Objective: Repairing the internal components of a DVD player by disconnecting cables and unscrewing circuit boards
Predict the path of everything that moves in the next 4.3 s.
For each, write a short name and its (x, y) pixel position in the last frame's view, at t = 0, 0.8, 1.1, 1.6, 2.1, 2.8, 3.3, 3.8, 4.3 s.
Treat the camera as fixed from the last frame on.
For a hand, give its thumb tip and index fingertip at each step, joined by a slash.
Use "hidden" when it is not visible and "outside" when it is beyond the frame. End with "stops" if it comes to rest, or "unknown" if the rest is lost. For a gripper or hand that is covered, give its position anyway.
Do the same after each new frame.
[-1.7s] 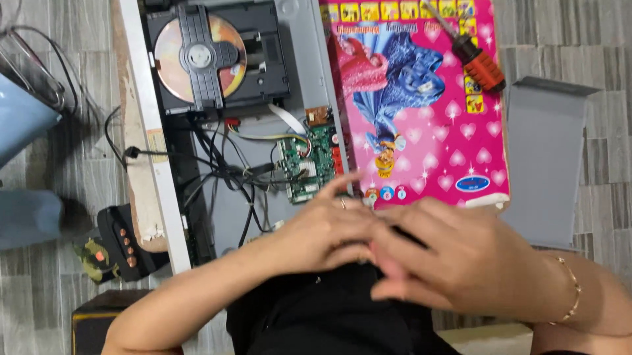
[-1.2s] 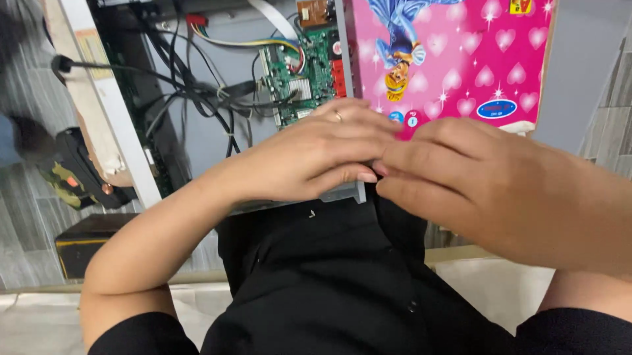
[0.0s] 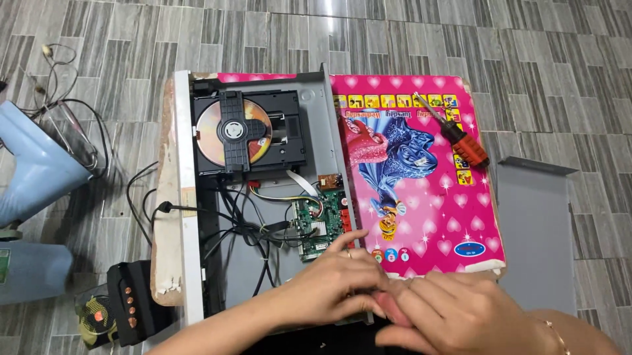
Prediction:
pink-handled screwdriver: (389, 306) (390, 291) (381, 267) (383, 259) (377, 267) hidden hidden hidden hidden
left hand: (380, 313)/(385, 294) (380, 299)/(382, 278) (371, 283)/(372, 254) (335, 259)/(332, 258) (333, 258)/(343, 250) (362, 297)/(376, 294) (368, 328)/(378, 319) (365, 294)/(364, 290) (355, 311)/(360, 300)
right hand: (379, 329)/(392, 289) (388, 318)/(390, 265) (407, 288)/(380, 259) (399, 284)/(381, 252) (395, 302)/(379, 286) (377, 329)/(357, 307) outside/(424, 348) (385, 328)/(379, 313) outside/(413, 345)

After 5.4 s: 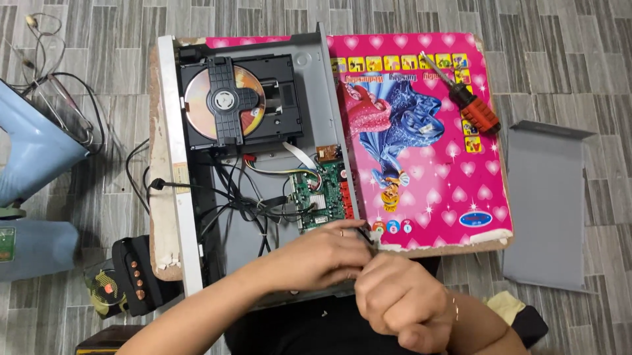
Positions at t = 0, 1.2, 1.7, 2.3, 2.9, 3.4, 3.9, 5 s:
left hand: (357, 277)/(361, 269) (363, 294)/(373, 282) (363, 263)/(355, 254) (363, 290)/(368, 284) (353, 280)/(361, 272) (361, 279)/(358, 268) (359, 298)/(364, 285) (351, 269)/(355, 267)
right hand: (399, 338)/(411, 333) outside/(428, 321) (367, 306)/(370, 302) (428, 349)/(432, 319) (394, 334)/(401, 319) (389, 320)/(393, 315) outside/(432, 323) (370, 289)/(379, 292)

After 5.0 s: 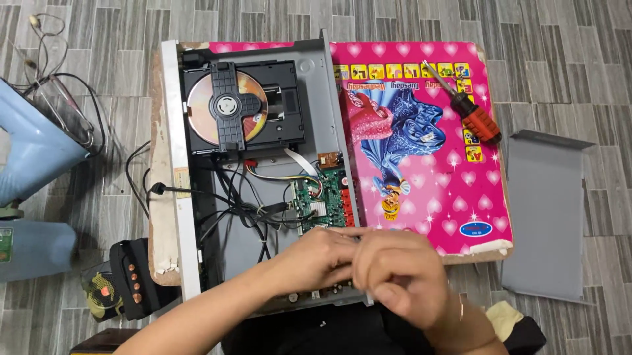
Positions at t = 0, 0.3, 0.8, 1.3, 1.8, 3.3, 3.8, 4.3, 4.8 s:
pink-handled screwdriver: hidden hidden (389, 289) (387, 304) hidden (363, 247) (375, 258) (385, 268) (388, 272)
left hand: (356, 273)/(360, 271) (363, 294)/(361, 283) (354, 280)/(361, 274) (371, 295)/(373, 289) (366, 277)/(363, 271) (373, 265)/(372, 252) (360, 253)/(367, 247) (358, 262)/(358, 246) (337, 228)/(330, 215)
right hand: (376, 293)/(385, 297) outside/(408, 345) (440, 305)/(397, 294) (371, 227)/(357, 212) (371, 323)/(369, 305) (395, 298)/(396, 296) (395, 281)/(395, 250) (406, 292)/(421, 281) (416, 274)/(419, 263)

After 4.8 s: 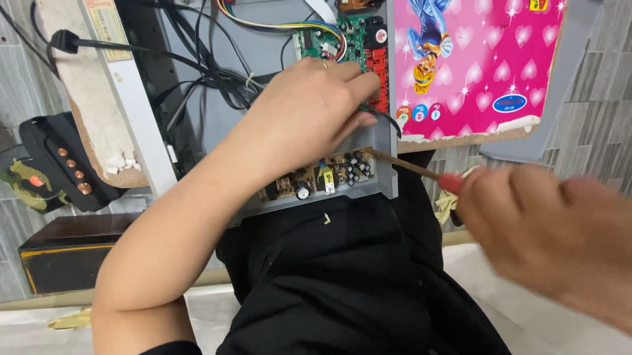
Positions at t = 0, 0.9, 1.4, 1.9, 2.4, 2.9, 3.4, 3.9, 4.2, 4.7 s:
pink-handled screwdriver: (450, 182) (429, 190) (416, 180) outside outside stops
red and black screwdriver: outside outside outside outside outside (527, 57) (483, 194) (384, 154) stops
left hand: (367, 114)/(359, 93) (374, 119)/(367, 100) (399, 184)/(407, 178) (381, 96)/(390, 65) (369, 102)/(377, 81) (362, 86)/(367, 70) (363, 90)/(359, 71) (358, 87)/(353, 72) (361, 89)/(355, 75) (361, 95)/(358, 78)
right hand: (478, 181)/(487, 168) (464, 200)/(451, 170) (455, 187)/(424, 162) (521, 15)/(531, 20) outside (522, 72)/(530, 77) (622, 261)/(601, 249) (477, 213)/(470, 209) (487, 199)/(480, 199) (476, 215)/(464, 211)

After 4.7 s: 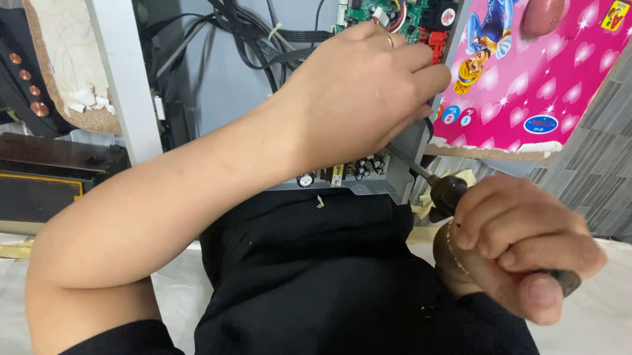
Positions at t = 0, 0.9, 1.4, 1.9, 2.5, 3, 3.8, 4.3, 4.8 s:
pink-handled screwdriver: (543, 15) (543, 15) (543, 15) (543, 15) (543, 15) (528, 76) (494, 209) (464, 193) (467, 193)
red and black screwdriver: (456, 198) (442, 203) (440, 195) (598, 150) (509, 0) (487, 27) stops
left hand: (420, 101)/(425, 80) (421, 96)/(421, 80) (422, 99)/(425, 77) (418, 88)/(420, 68) (405, 72)/(417, 54) (411, 75)/(415, 62) (412, 116)/(412, 98) (415, 190)/(429, 177) (422, 176)/(436, 168)
right hand: (534, 296)/(505, 273) (523, 298)/(510, 266) (493, 298)/(485, 279) (576, 200)/(552, 238) (445, 86)/(470, 50) (583, 54)/(585, 52) outside/(571, 272) (585, 335)/(495, 301) (600, 308)/(538, 289)

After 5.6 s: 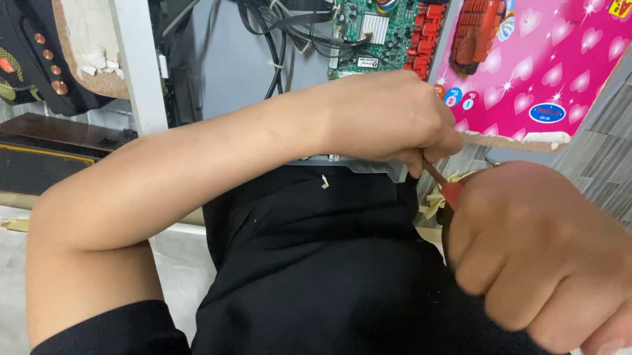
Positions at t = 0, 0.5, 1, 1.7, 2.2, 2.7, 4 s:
pink-handled screwdriver: (452, 192) (458, 176) (463, 175) (442, 190) (440, 183) hidden (494, 208)
left hand: (411, 169)/(418, 153) (416, 161)/(417, 147) (420, 153)/(418, 152) (422, 159)/(436, 156) (418, 160)/(424, 160) (411, 178)/(420, 167) (433, 191)/(435, 158)
right hand: outside/(570, 301) (579, 315)/(561, 291) (595, 331)/(521, 259) (558, 294)/(498, 284) (508, 286)/(533, 285) (539, 329)/(531, 303) (481, 235)/(502, 210)

